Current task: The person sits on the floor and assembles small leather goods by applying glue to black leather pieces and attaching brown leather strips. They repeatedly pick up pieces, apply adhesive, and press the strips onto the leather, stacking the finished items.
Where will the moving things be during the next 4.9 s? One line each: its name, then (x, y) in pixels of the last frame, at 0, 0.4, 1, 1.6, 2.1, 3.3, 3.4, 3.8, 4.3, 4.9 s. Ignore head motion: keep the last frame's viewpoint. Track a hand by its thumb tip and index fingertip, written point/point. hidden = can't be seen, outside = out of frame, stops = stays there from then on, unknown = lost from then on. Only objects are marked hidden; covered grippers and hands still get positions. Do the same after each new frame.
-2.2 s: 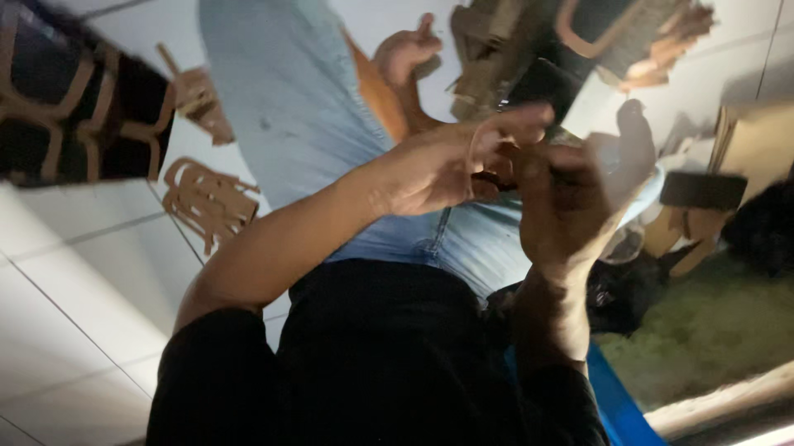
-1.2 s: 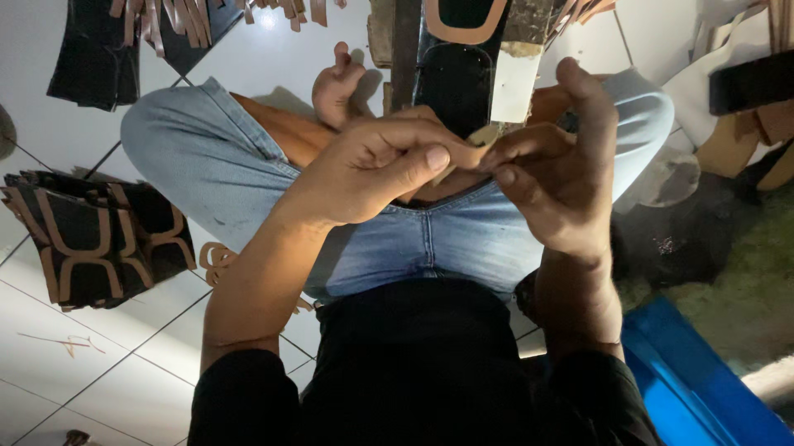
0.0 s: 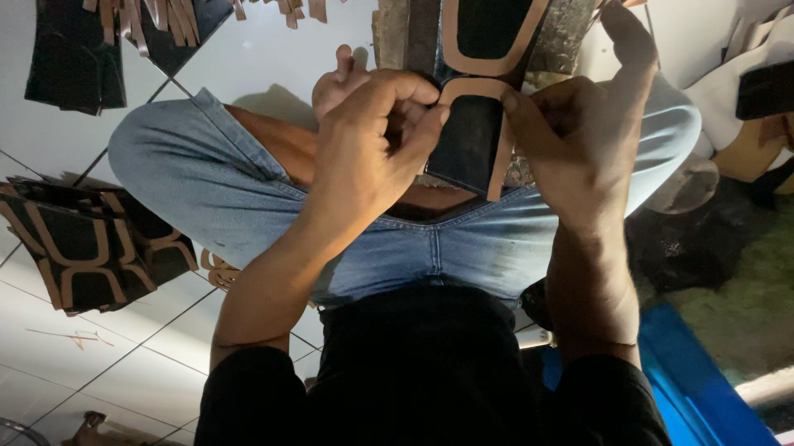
short U-shaped brown leather strip: (478, 88) (473, 86) (467, 88) (471, 84) (473, 84) (443, 104) (443, 105) (480, 85) (489, 86) (516, 144)
left hand: (441, 110)/(430, 98) (441, 108)/(430, 100) (447, 107)/(428, 104) (432, 174)/(410, 167) (435, 165)/(414, 178) (432, 181)/(436, 146) (434, 185)/(436, 147) (424, 154)/(437, 136) (426, 142)/(427, 133) (491, 135)/(518, 107)
right hand: (516, 101)/(607, 26) (511, 100)/(609, 24) (505, 98)/(608, 14) (522, 96)/(624, 12) (525, 95)/(627, 12) (474, 125)/(475, 80) (476, 124)/(478, 82) (572, 128)/(625, 107) (537, 170)/(568, 139) (524, 191)/(587, 173)

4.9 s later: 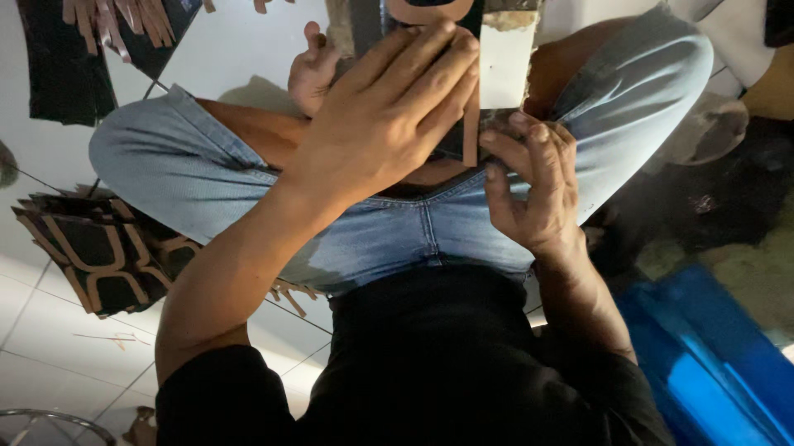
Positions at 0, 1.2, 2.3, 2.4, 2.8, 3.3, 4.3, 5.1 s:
black leather piece with brown trim: (428, 19) (428, 19) (428, 19) (428, 19) (422, 95) (454, 165) (67, 291) (75, 293)
short U-shaped brown leather strip: (471, 105) (467, 86) (411, 5) (411, 5) (420, 107) (440, 195) (80, 286) (102, 296)
left hand: (443, 100)/(463, 64) (441, 109)/(455, 85) (391, 185)/(402, 178) (399, 182)/(413, 178) (402, 184)/(426, 177) (432, 239)/(432, 205) (62, 304)/(55, 294) (59, 235)/(64, 222)
right hand: (494, 157)/(542, 124) (468, 166)/(514, 140) (469, 145)/(557, 90) (468, 139)/(554, 78) (472, 226)/(535, 155) (468, 213)/(532, 132) (417, 224)/(452, 140) (433, 200)/(455, 155)

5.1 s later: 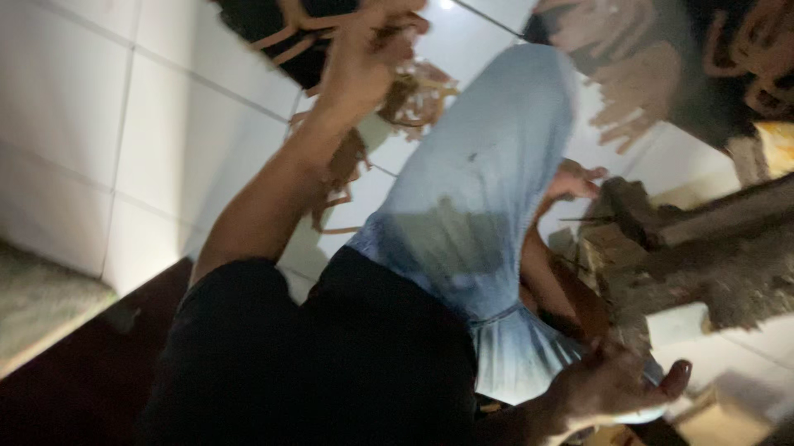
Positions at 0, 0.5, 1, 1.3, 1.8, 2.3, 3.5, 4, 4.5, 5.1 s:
black leather piece with traced outlines: hidden hidden hidden outside (784, 202) (712, 253) (785, 403) outside (790, 403) (772, 385)
right hand: (619, 344)/(669, 348) (626, 346)/(662, 354) (749, 354)/(791, 360) outside outside outside (776, 425)/(755, 373) (707, 405)/(701, 367) (670, 388)/(668, 359) (670, 403)/(672, 372)

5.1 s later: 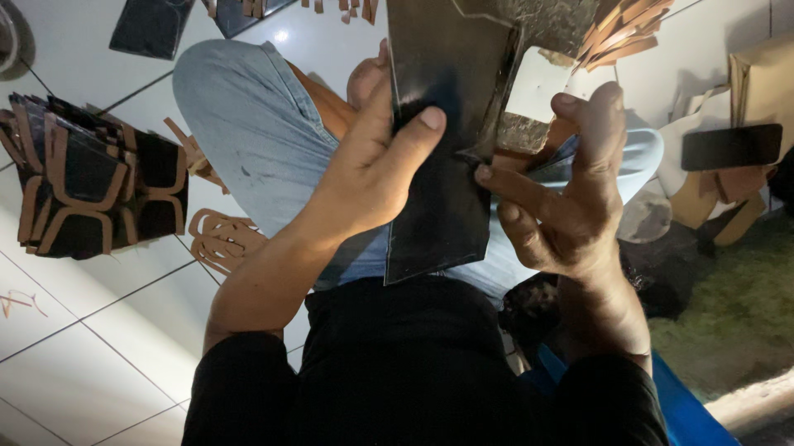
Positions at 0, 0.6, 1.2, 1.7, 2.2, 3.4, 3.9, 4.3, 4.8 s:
black leather piece with traced outlines: (440, 136) (433, 130) (427, 116) (507, 138) (421, 131) (442, 93) (455, 124) (458, 127) (469, 125)
left hand: (436, 120)/(451, 68) (411, 94)/(423, 56) (395, 83)/(407, 45) (328, 139)/(400, 106) (411, 185)/(414, 106) (426, 157)/(427, 53) (434, 189)/(447, 94) (434, 198)/(449, 98) (443, 194)/(458, 91)
right hand: (499, 202)/(488, 172) (494, 235)/(485, 206) (487, 250)/(499, 210) (566, 141)/(672, 48) outside outside (593, 33)/(555, 4) (575, 76)/(537, 51) (555, 131)/(527, 103)

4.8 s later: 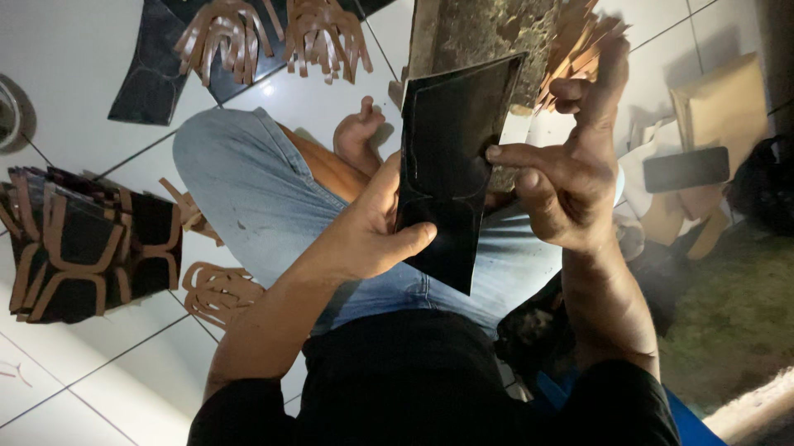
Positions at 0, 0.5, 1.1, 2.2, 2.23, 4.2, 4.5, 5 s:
black leather piece with traced outlines: (452, 171) (454, 168) (452, 166) (412, 150) (412, 150) (487, 92) stops
left hand: (435, 233)/(439, 142) (440, 232)/(438, 138) (435, 227)/(434, 133) (408, 186)/(379, 101) (407, 184)/(381, 99) unknown
right hand: (526, 173)/(500, 149) (501, 208)/(488, 183) (488, 218)/(475, 191) (483, 259)/(476, 246) (482, 259)/(478, 250) (631, 161)/(678, 147) (634, 160)/(682, 142) (599, 167)/(628, 150)

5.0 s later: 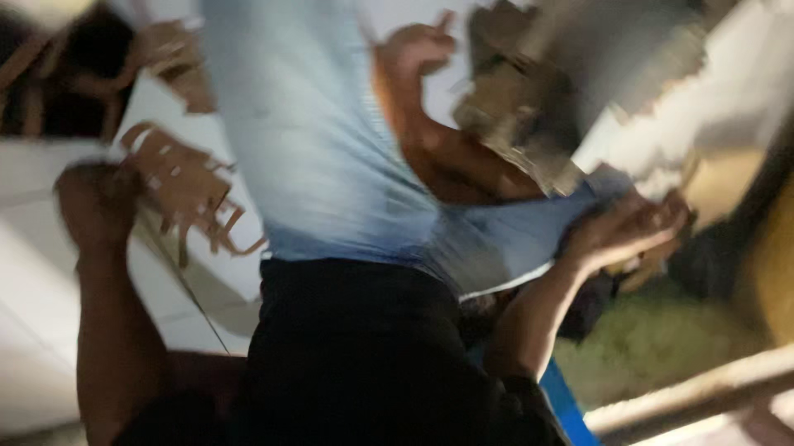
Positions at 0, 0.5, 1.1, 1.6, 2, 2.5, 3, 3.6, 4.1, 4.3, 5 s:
long U-shaped brown leather strip: hidden (71, 101) (154, 120) (634, 204) (633, 137) (611, 112) (606, 103) (598, 100) (600, 102) (606, 104) (599, 95)
left hand: (131, 175)/(126, 182) (33, 126)/(54, 116) (173, 121)/(167, 92) (600, 211)/(613, 176) (604, 136)/(606, 122) (591, 101)/(572, 99) (591, 95)/(569, 93) (586, 94)/(565, 90) (563, 137)/(579, 104) (562, 143)/(571, 100) (558, 143)/(571, 98)
right hand: (644, 195)/(682, 191) (651, 208)/(679, 196) (682, 165)/(734, 166) (653, 208)/(747, 187) (668, 149)/outside (633, 113)/(775, 74) (610, 111)/(755, 60) (591, 116)/(739, 62) (595, 115)/(695, 77) (618, 90)/(707, 33) (642, 14)/(647, 3)

